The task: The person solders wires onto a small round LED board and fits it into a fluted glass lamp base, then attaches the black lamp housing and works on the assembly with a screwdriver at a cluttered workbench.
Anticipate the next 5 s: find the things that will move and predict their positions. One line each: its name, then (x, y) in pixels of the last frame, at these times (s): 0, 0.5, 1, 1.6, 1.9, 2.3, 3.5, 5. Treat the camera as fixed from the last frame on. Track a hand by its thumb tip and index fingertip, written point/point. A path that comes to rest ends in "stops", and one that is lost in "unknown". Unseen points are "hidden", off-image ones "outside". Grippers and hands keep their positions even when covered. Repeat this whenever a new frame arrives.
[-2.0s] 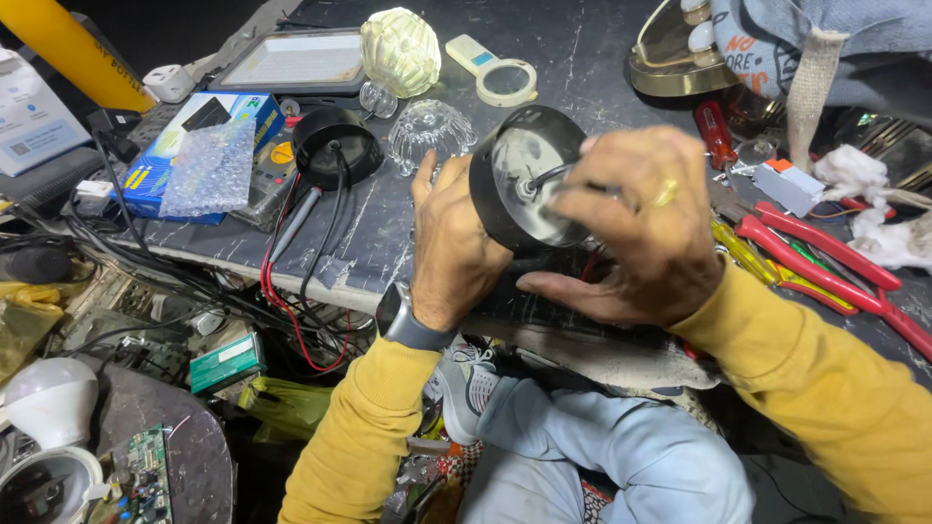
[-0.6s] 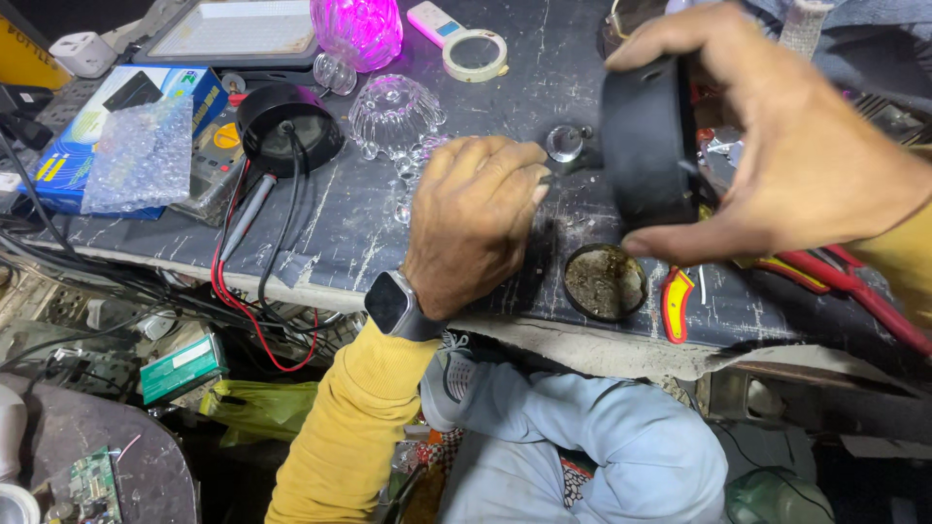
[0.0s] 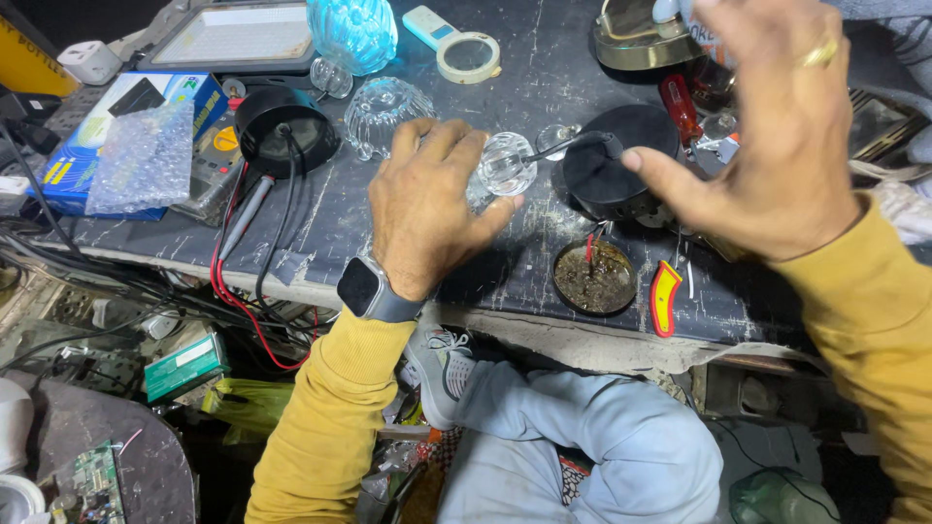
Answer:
clear fluted glass lamp base: (492, 170) (477, 189) (459, 168) (456, 165) (446, 150) (480, 159) (470, 162) (515, 192)
round tin of solder flux: (594, 277) (594, 277) (594, 277) (594, 277) (594, 277) (526, 313) (557, 180) hidden
left hand: (514, 202)/(483, 136) (493, 208)/(476, 146) (473, 191)/(458, 128) (474, 193)/(450, 128) (468, 176)/(438, 116) (460, 152)/(456, 141) (451, 182)/(445, 115) (496, 207)/(499, 137)
right hand: (623, 161)/(666, 30) (560, 184)/(557, 171) (532, 167)/(537, 148) (512, 173)/(521, 147) (494, 138)/(496, 112) (497, 343)/(504, 262) (521, 183)/(530, 136) (508, 93)/(498, 121)

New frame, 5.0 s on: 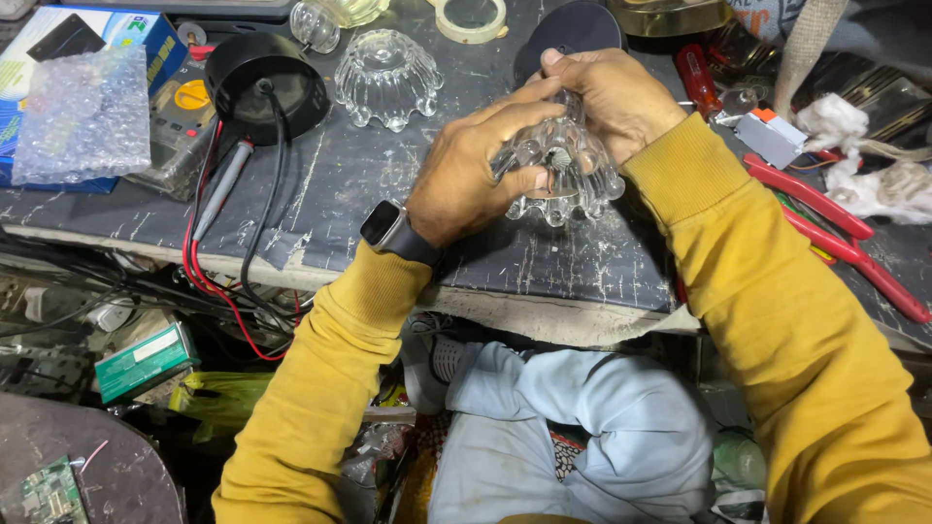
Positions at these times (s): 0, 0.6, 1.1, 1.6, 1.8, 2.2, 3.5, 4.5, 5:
clear fluted glass lamp base: (559, 166) (568, 168) (576, 170) (583, 172) (577, 175) (565, 177) (581, 204) stops
small round white LED board: hidden hidden (565, 170) (564, 164) (564, 168) (555, 167) (569, 180) (583, 175) (585, 172)
left hand: (544, 182)/(559, 102) (550, 176)/(562, 108) (534, 164)/(566, 109) (558, 174)/(566, 115) (543, 173)/(561, 117) (528, 177)/(550, 107) (562, 194)/(572, 135) (562, 186)/(570, 121) (563, 188)/(578, 133)
right hand: (551, 51)/(535, 85) (549, 48)/(543, 86) (550, 41)/(545, 83) (581, 34)/(576, 75) (683, 92)/(691, 82) (571, 204)/(608, 176) (615, 181)/(638, 187) (610, 188)/(634, 182) (602, 186)/(658, 207)

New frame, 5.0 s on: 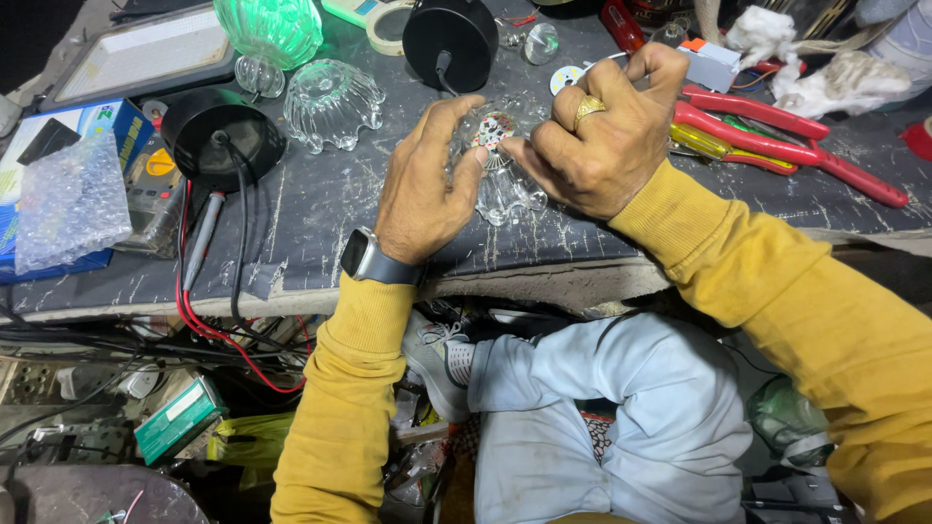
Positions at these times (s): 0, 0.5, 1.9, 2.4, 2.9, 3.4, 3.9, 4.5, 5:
clear fluted glass lamp base: (502, 163) (500, 160) (515, 159) (517, 159) (522, 161) (512, 146) (512, 154) (514, 157) (526, 164)
small round white LED board: (494, 132) (489, 134) (502, 131) (502, 138) (506, 162) (509, 166) (502, 177) (503, 175) (505, 185)
left hand: (480, 153)/(476, 98) (484, 155)/(477, 100) (492, 152)/(486, 97) (493, 157)/(486, 100) (499, 178)/(498, 106) (477, 173)/(483, 114) (479, 174)/(481, 122) (491, 171)/(481, 122) (485, 183)/(482, 125)
right hand: (515, 142)/(569, 148) (523, 148)/(565, 152) (512, 150)/(544, 80) unknown

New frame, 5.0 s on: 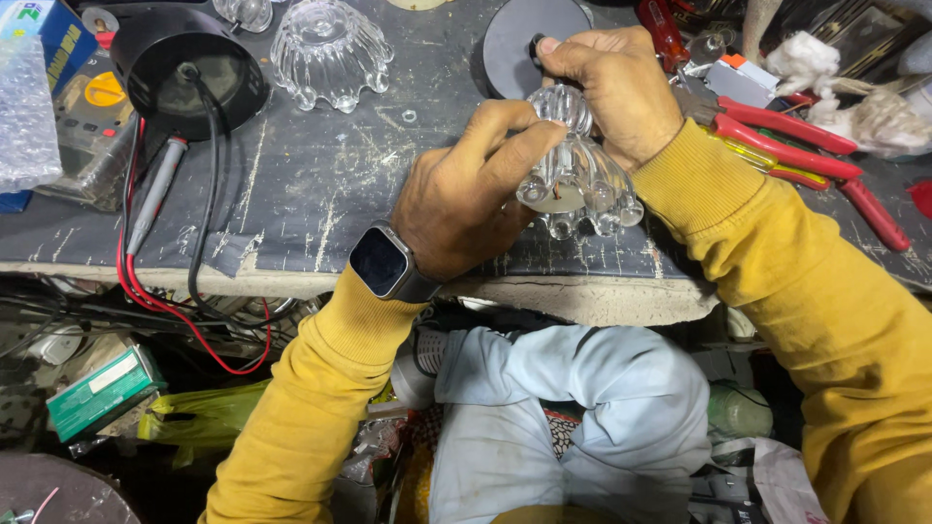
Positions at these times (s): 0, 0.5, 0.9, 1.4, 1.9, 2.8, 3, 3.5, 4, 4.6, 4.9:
clear fluted glass lamp base: (577, 172) (574, 178) (564, 187) (564, 182) (563, 181) (564, 181) (564, 180) (569, 179) (575, 173) (580, 176) (589, 181)
small round white LED board: (559, 196) (555, 206) (548, 214) (534, 213) (528, 208) (536, 224) (539, 222) (547, 217) (549, 212) hidden hidden
left hand: (530, 187)/(554, 124) (517, 183)/(544, 125) (501, 178)/(543, 134) (514, 193)/(523, 138) (510, 193)/(519, 137) (515, 199)/(522, 138) (509, 188)/(529, 129) (530, 192)/(537, 137) (523, 170)/(535, 135) (530, 184)/(546, 131) (550, 182)/(539, 137)
right hand: (544, 46)/(547, 85) (545, 55)/(546, 94) (553, 47)/(557, 76) (563, 94)/(537, 87) (559, 91)/(561, 100) (557, 95)/(548, 102) (559, 95)/(549, 86) (557, 89)/(550, 78) (551, 72)/(574, 41) (551, 78)/(571, 57) (553, 80)/(575, 68)

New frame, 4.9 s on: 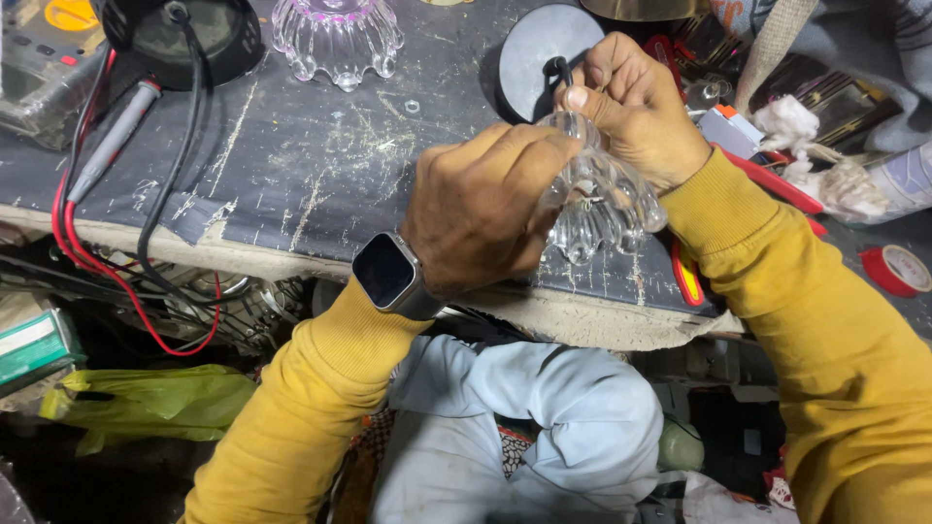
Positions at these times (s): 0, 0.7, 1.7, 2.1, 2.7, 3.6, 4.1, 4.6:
clear fluted glass lamp base: (600, 196) (561, 109) (538, 114) (542, 111) (511, 116) (501, 138) (501, 136) (514, 136)
small round white LED board: hidden (510, 89) (516, 98) (511, 98) (475, 96) (466, 126) (461, 126) (479, 123)
yellow-handled screwdriver: hidden (743, 188) (743, 188) (743, 188) (743, 188) (825, 159) (825, 174) (826, 188)
slim grey metal hand tool: hidden hidden (715, 143) (715, 143) (715, 143) (715, 143) (659, 132) (793, 125)
left hand: (568, 191)/(567, 141) (530, 116)/(523, 67) (532, 116)/(527, 90) (527, 118)/(515, 64) (497, 114)/(489, 39) (477, 138)/(484, 82) (464, 143)/(475, 79) (485, 144)/(481, 88)
right hand: (574, 92)/(596, 84) (598, 130)/(611, 15) (550, 105)/(586, 66) (559, 119)/(594, 60) (879, 127)/(872, 110) (821, 173)/(833, 141) (684, 156)/(668, 129) (752, 149)/(772, 119)

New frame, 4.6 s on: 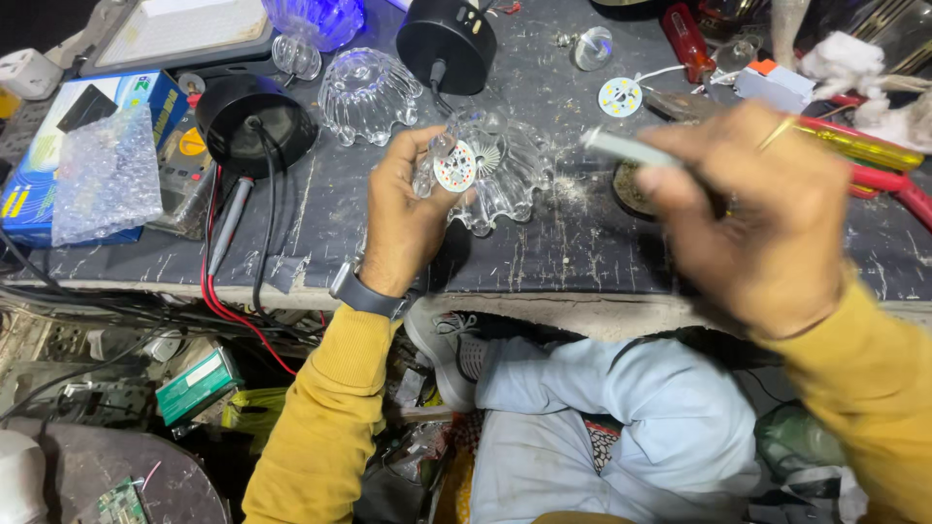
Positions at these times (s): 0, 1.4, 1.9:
clear fluted glass lamp base: (488, 169) (472, 182) (476, 179)
slim grey metal hand tool: (638, 151) (481, 206) (495, 210)
left hand: (464, 181)/(450, 137) (445, 192)/(426, 157) (452, 187)/(437, 157)
right hand: (654, 160)/(657, 133) (493, 211)/(500, 196) (495, 214)/(504, 203)

